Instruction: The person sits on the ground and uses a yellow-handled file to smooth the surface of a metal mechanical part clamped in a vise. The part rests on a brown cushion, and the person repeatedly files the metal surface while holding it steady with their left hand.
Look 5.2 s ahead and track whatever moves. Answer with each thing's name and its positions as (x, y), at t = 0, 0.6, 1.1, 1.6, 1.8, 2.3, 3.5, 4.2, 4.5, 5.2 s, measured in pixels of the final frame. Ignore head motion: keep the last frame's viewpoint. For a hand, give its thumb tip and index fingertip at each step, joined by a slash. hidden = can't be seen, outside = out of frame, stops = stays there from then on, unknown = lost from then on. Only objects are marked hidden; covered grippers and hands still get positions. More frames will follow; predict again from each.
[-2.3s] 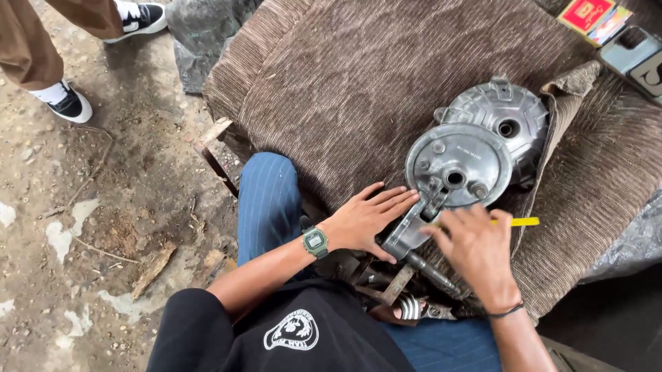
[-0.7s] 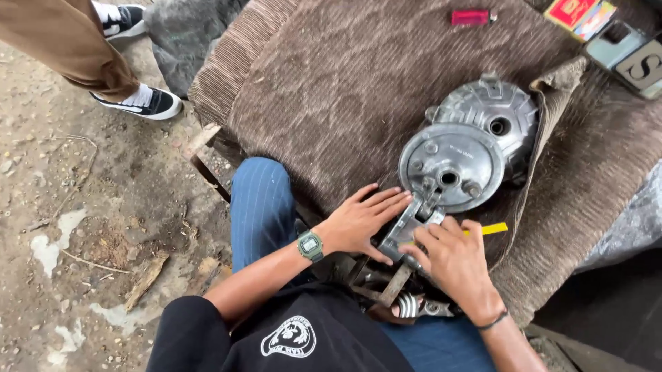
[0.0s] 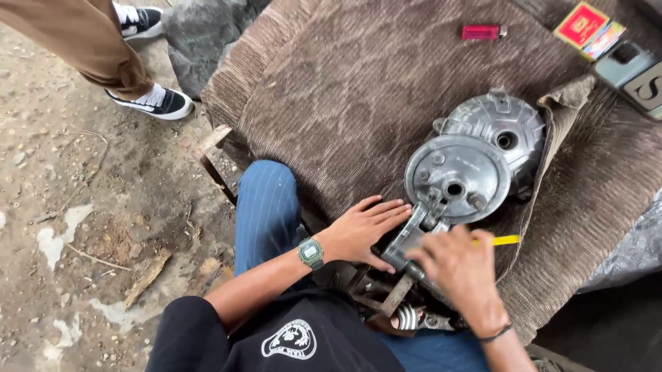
yellow-handled file: (472, 243) (478, 240) (473, 239) (487, 238) (467, 241) (470, 242) (468, 247) (479, 246) (471, 248) (472, 243)
right hand: (406, 250)/(427, 248) (414, 250)/(434, 245) (407, 248)/(429, 245) (420, 240)/(443, 239) (404, 254)/(428, 252) (407, 250)/(429, 246) (405, 257)/(426, 250) (413, 255)/(436, 248) (409, 261)/(429, 255) (409, 252)/(430, 248)

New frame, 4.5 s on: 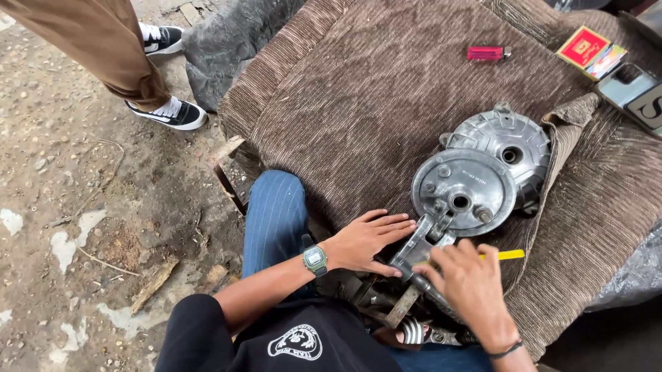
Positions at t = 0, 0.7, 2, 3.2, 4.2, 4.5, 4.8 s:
yellow-handled file: (477, 257) (478, 252) (489, 250) (486, 253) (504, 255) (496, 254) (481, 253)
right hand: (414, 270)/(435, 264) (415, 260)/(435, 257) (422, 256)/(447, 256) (421, 257)/(447, 261) (437, 256)/(459, 255) (427, 254)/(449, 256) (416, 263)/(438, 260)

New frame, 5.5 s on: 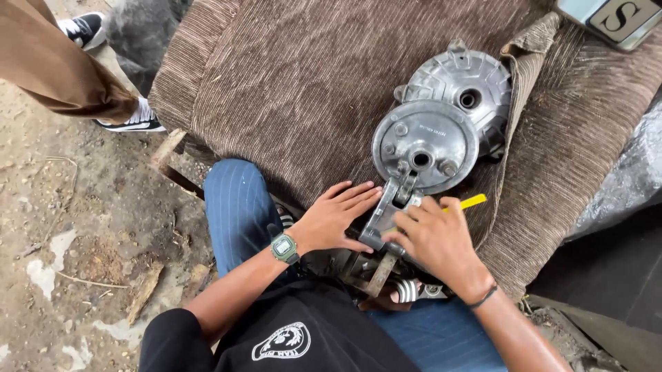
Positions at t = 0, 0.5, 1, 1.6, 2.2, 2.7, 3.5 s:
yellow-handled file: (443, 211) (441, 211) (446, 209) (458, 193) (434, 205) (436, 208) (454, 195)
left hand: (373, 253)/(381, 193) (373, 253)/(380, 191) (375, 251)/(380, 189) (372, 249)/(377, 188) (371, 250)/(376, 186) (371, 250)/(377, 186) (382, 247)/(370, 181)
right hand: (381, 237)/(403, 227) (379, 234)/(404, 227) (386, 232)/(405, 225) (393, 212)/(416, 207) (376, 232)/(399, 223) (374, 231)/(397, 222) (383, 216)/(403, 208)

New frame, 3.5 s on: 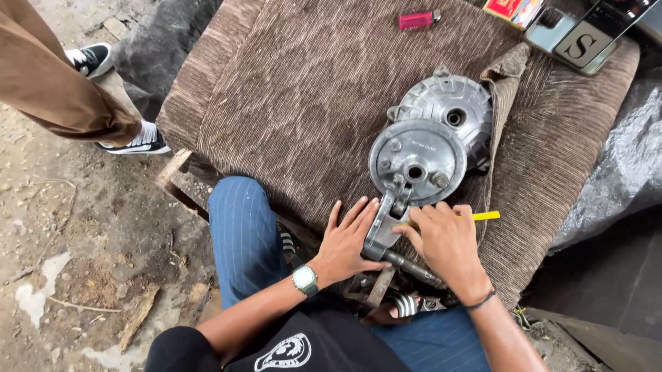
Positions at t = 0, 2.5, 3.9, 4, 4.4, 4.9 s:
yellow-handled file: (455, 219) (441, 241) (450, 250) (464, 247) (456, 248) (452, 253)
small dark phone-like device: hidden hidden (345, 293) (341, 303) (351, 298) (347, 325)
left hand: (388, 269)/(376, 206) outside (348, 306)/(361, 290) (337, 335)/(344, 300) (344, 312)/(351, 293) (337, 343)/(336, 318)
right hand: (389, 238)/(408, 231) (386, 256)/(406, 249) (392, 258)/(414, 256) (403, 246)/(426, 246) (393, 255)/(419, 249) (391, 258)/(412, 248)

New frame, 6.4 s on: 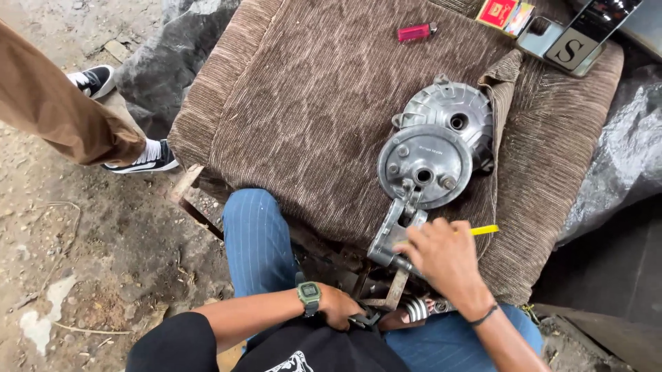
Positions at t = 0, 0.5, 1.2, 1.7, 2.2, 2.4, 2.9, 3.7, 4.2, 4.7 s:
yellow-handled file: (455, 235) (454, 238) (449, 242) (449, 239) (456, 236) (450, 239) (457, 234) (459, 239) (370, 314) (380, 314)
left hand: (342, 327)/(362, 318) (338, 323)/(369, 320) (358, 323)/(358, 321) (371, 324)/(368, 326) (366, 313)/(365, 299) (366, 325)/(344, 307) (376, 329)/(368, 331) (331, 297)/(323, 293) (329, 290)/(321, 298) (280, 326)/(268, 340)
right hand: (392, 245)/(417, 240) (395, 247)/(415, 241) (394, 249)/(414, 243) (392, 245)/(413, 243) (394, 242)/(418, 243) (389, 248)/(413, 244) (396, 237)/(419, 238) (396, 236)/(424, 240) (335, 315)/(345, 304) (353, 314)/(360, 312)

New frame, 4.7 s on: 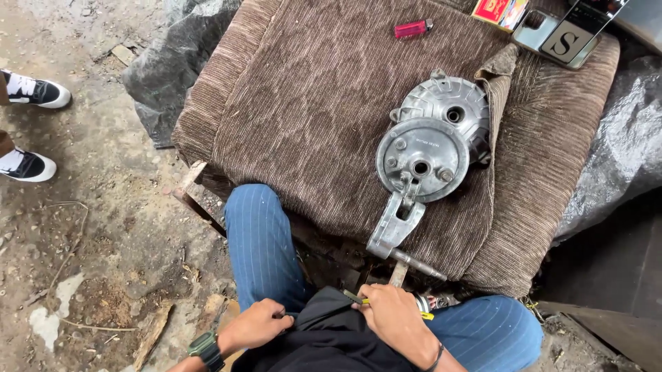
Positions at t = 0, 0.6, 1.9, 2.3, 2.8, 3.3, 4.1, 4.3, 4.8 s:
yellow-handled file: (385, 306) (458, 250) (436, 256) (453, 244) (445, 250) (442, 248) (441, 248) stops
left hand: (287, 320)/(276, 334) (375, 280)/(371, 235) (387, 261)/(409, 190) stops
right hand: (359, 306)/(366, 304) (416, 235)/(423, 226) (397, 247)/(410, 250) (411, 232)/(424, 236) (409, 239)/(416, 243) (404, 237)/(414, 241) (405, 236)/(414, 241) (399, 245)/(410, 245) (400, 244)/(410, 246)

